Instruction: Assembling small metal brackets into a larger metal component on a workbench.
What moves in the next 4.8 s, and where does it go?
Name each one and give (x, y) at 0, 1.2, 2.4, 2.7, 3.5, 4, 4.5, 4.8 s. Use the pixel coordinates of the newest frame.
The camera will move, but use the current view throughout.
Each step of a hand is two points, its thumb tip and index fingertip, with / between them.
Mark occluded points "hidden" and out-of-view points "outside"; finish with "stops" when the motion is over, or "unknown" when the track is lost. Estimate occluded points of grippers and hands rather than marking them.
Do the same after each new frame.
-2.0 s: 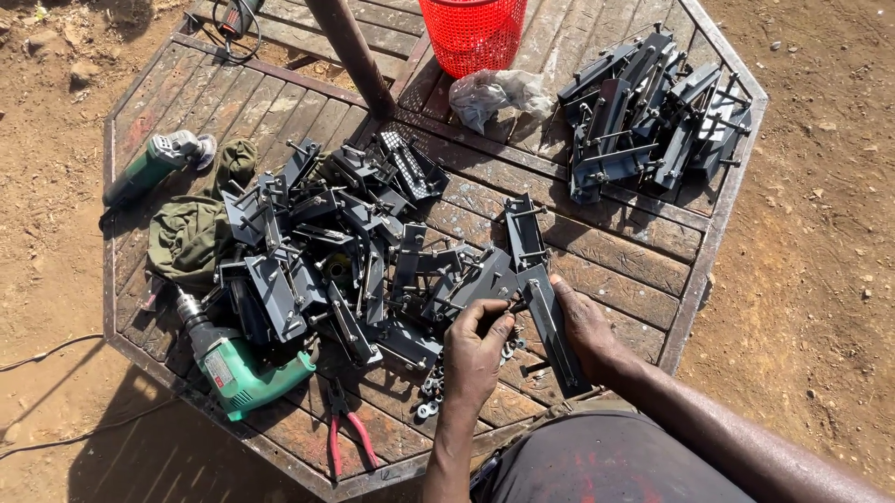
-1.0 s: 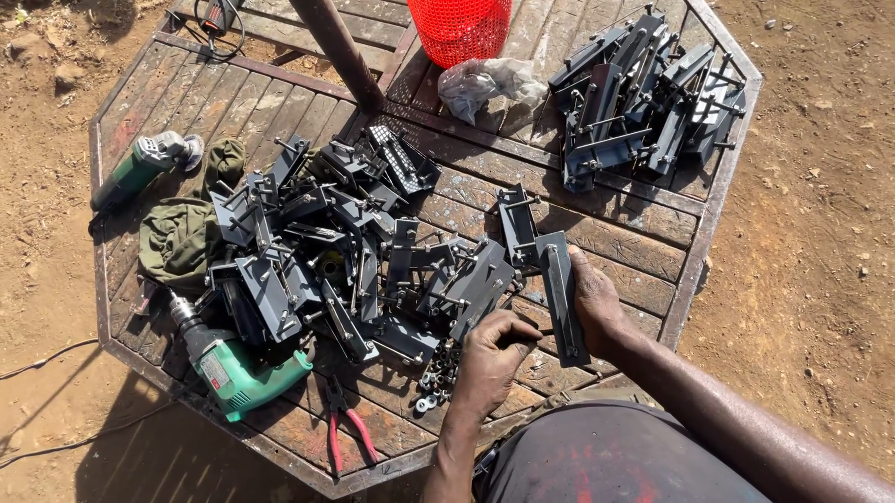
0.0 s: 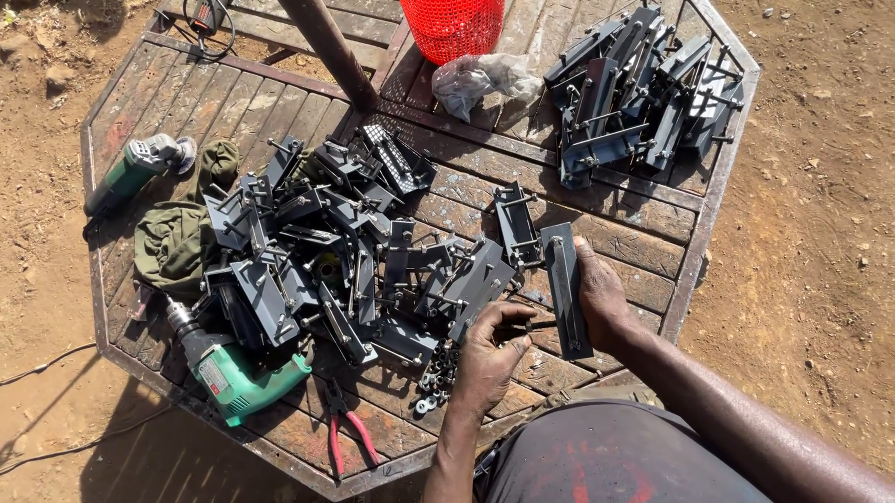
dark grey metal bracket with bolts: (566, 292) (563, 293) (570, 294) (568, 295) (559, 293) (556, 318) stops
left hand: (532, 336)/(533, 313) (527, 340)/(535, 334) (537, 332)/(536, 324) (539, 331)/(541, 323) (536, 326)/(533, 326) (508, 288)/(513, 292) (512, 296)/(512, 285) (511, 286)/(518, 292)
right hand: (575, 232)/(573, 274) (576, 236)/(567, 274) (581, 236)/(576, 278) (577, 238)/(575, 277) (590, 234)/(575, 280) (565, 250)/(523, 304) (552, 264)/(531, 321) (555, 267)/(533, 319)

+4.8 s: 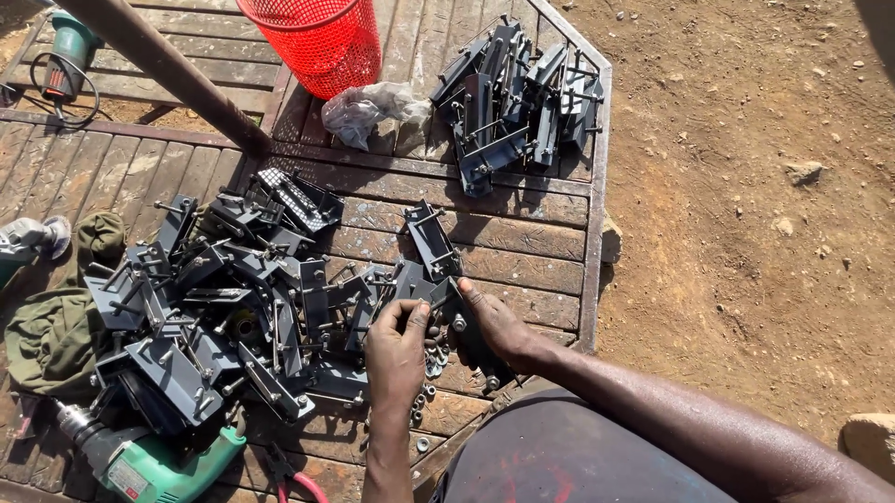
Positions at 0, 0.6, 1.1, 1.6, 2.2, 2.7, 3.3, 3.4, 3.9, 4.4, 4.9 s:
dark grey metal bracket with bolts: (471, 333) (472, 333) (471, 334) (469, 333) (484, 307) (552, 275) (517, 318) (514, 317) (497, 309) (493, 328) (485, 336)
left hand: (423, 307)/(431, 311) (431, 310)/(432, 303) (436, 314)/(436, 304) (430, 312)/(428, 303) (481, 357)/(483, 357) (424, 397)/(426, 385) (425, 400)/(432, 389) (425, 398)/(431, 387) (486, 368)/(477, 351) (481, 379)/(476, 370) (471, 391)/(474, 381)
right hand: (460, 280)/(452, 334) (459, 278)/(451, 333) (460, 280)/(451, 333) (460, 278)/(451, 330) (491, 251)/(460, 293) (577, 221)/(536, 251) (523, 261)/(498, 297) (520, 262)/(498, 297) (506, 251)/(474, 289) (501, 270)/(473, 304) (497, 275)/(462, 307)

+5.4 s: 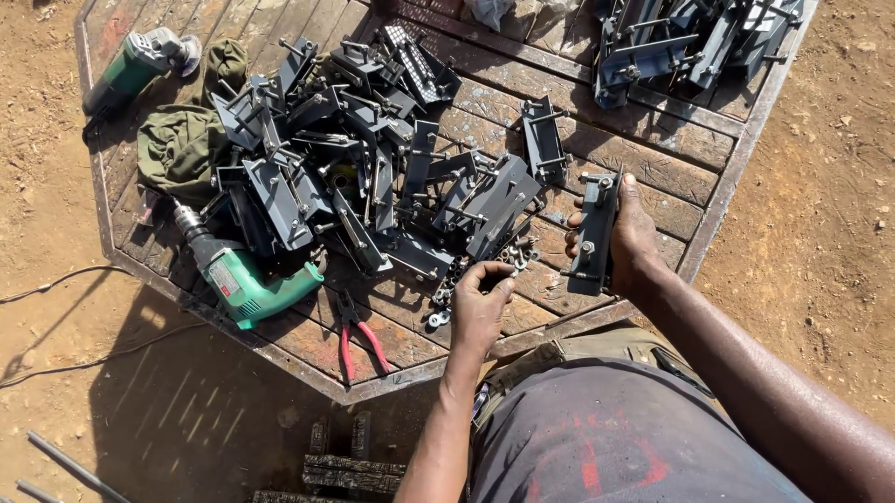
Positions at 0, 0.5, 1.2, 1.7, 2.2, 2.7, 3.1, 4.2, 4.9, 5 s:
dark grey metal bracket with bolts: (594, 233) (624, 258) (596, 259) (571, 253) (569, 241) (572, 240) (570, 234) (570, 219) (585, 229) (580, 235)
left hand: (511, 287)/(514, 274) (479, 315)/(488, 305) (565, 301)/(550, 295) (548, 297)/(544, 297) (545, 281)/(542, 276) (549, 288)/(545, 269) (546, 285)/(543, 267) (545, 263)/(548, 252) (545, 291)/(565, 275) (551, 278)/(559, 260)
right hand: (632, 178)/(575, 202) (657, 201)/(606, 229) (620, 197)/(574, 230) (591, 191)/(548, 226) (589, 175)/(545, 212) (597, 177)/(550, 211) (596, 173)/(549, 208) (597, 158)/(547, 192) (615, 157)/(556, 193) (605, 161)/(551, 200)

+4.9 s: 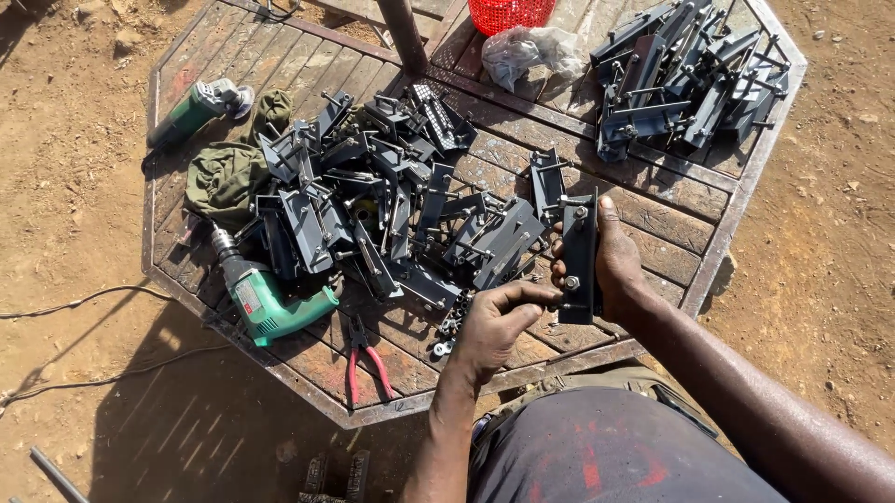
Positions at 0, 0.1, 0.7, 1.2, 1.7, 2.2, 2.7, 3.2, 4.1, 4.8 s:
dark grey metal bracket with bolts: (578, 260) (573, 266) (591, 260) (587, 232) (567, 212) (575, 210) (577, 220) (581, 223) (674, 14) (674, 14)
left hand: (539, 313)/(557, 298) (545, 301)/(552, 285) (554, 317)/(564, 304) (563, 285)/(564, 272) (542, 248)/(542, 258) (543, 244)/(543, 237) (522, 261)/(552, 239) (524, 254)/(554, 236) (475, 260)/(481, 252) (446, 306)/(447, 297)
right hand: (606, 199)/(554, 229) (597, 202)/(549, 235) (622, 203)/(568, 233) (616, 182)/(567, 212) (596, 164)/(550, 197) (606, 172)/(563, 201) (605, 174)/(561, 202) (609, 177)/(565, 207) outside/(763, 13) (521, 193)/(554, 168)

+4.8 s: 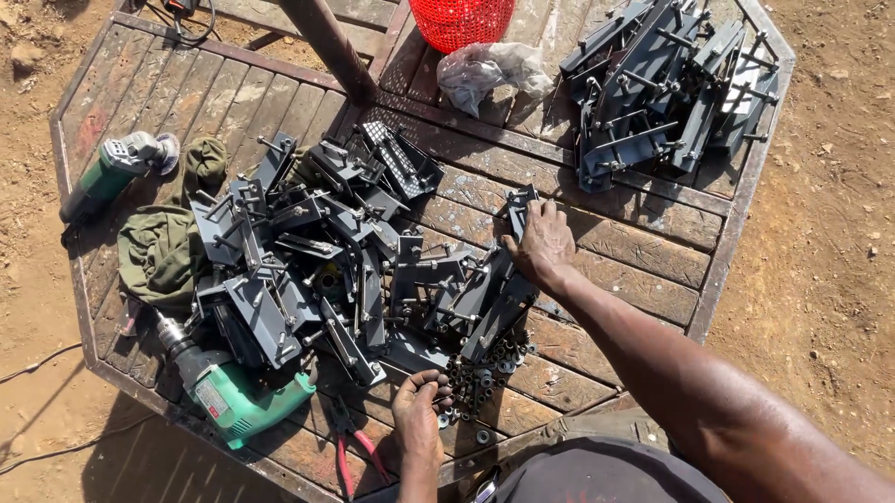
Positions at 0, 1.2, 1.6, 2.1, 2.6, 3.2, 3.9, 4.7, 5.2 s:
dark grey metal bracket with bolts: (522, 221) (577, 342) (542, 346) (561, 364) (557, 364) (536, 371) (546, 367) (553, 335) (563, 334)
left hand: (436, 385)/(436, 374) (443, 342)/(444, 330) (486, 314)/(493, 302) (506, 329)/(505, 319) (505, 352)/(513, 338) (492, 345)/(504, 338) (500, 342)/(491, 321) (517, 395)/(535, 392) (512, 390)/(532, 360)
right hand: (502, 238)/(535, 205) (589, 313)/(562, 316) (556, 323)/(543, 318) (571, 318)/(542, 330) (564, 309)/(545, 342) (541, 316)/(524, 343) (552, 314)/(538, 357) (569, 282)/(558, 318) (584, 280)/(572, 317)

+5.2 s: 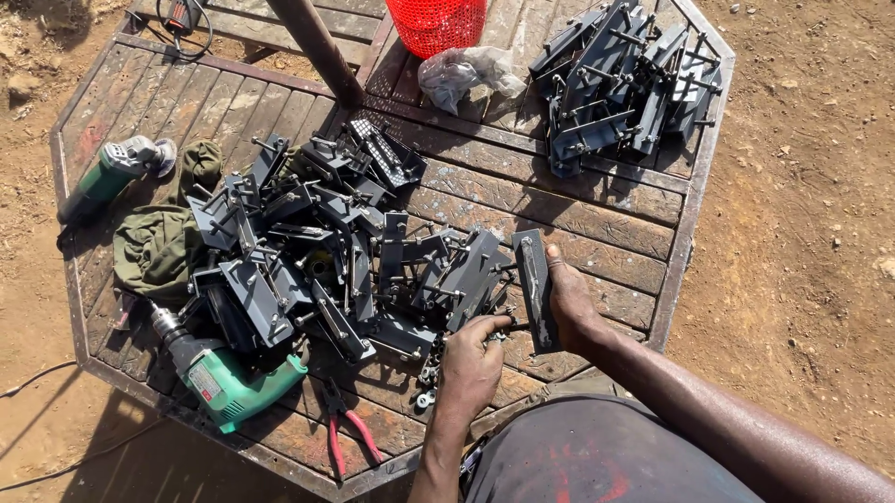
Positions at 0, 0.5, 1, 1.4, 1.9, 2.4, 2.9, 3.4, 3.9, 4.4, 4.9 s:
dark grey metal bracket with bolts: (536, 292) (538, 294) (537, 292) (537, 289) (533, 292) (533, 295) (524, 303) (528, 314) (524, 327) stops
left hand: (491, 345)/(509, 320) (489, 348)/(506, 322) (495, 323)/(493, 303) (503, 318)/(511, 327) (508, 324)/(507, 339) (503, 324)/(507, 310) (518, 314)/(518, 307) (468, 305)/(475, 297) (489, 280)/(492, 279) (480, 285)/(481, 278) (489, 299)/(490, 292)
right hand: (553, 245)/(545, 281) (556, 248)/(542, 282) (556, 246)/(541, 278) (556, 243)/(544, 279) (549, 244)/(537, 280) (550, 249)/(537, 284) (536, 256)/(519, 274) (516, 272)/(515, 288) (501, 287)/(500, 300) (505, 295)/(503, 303) (503, 300)/(502, 304)

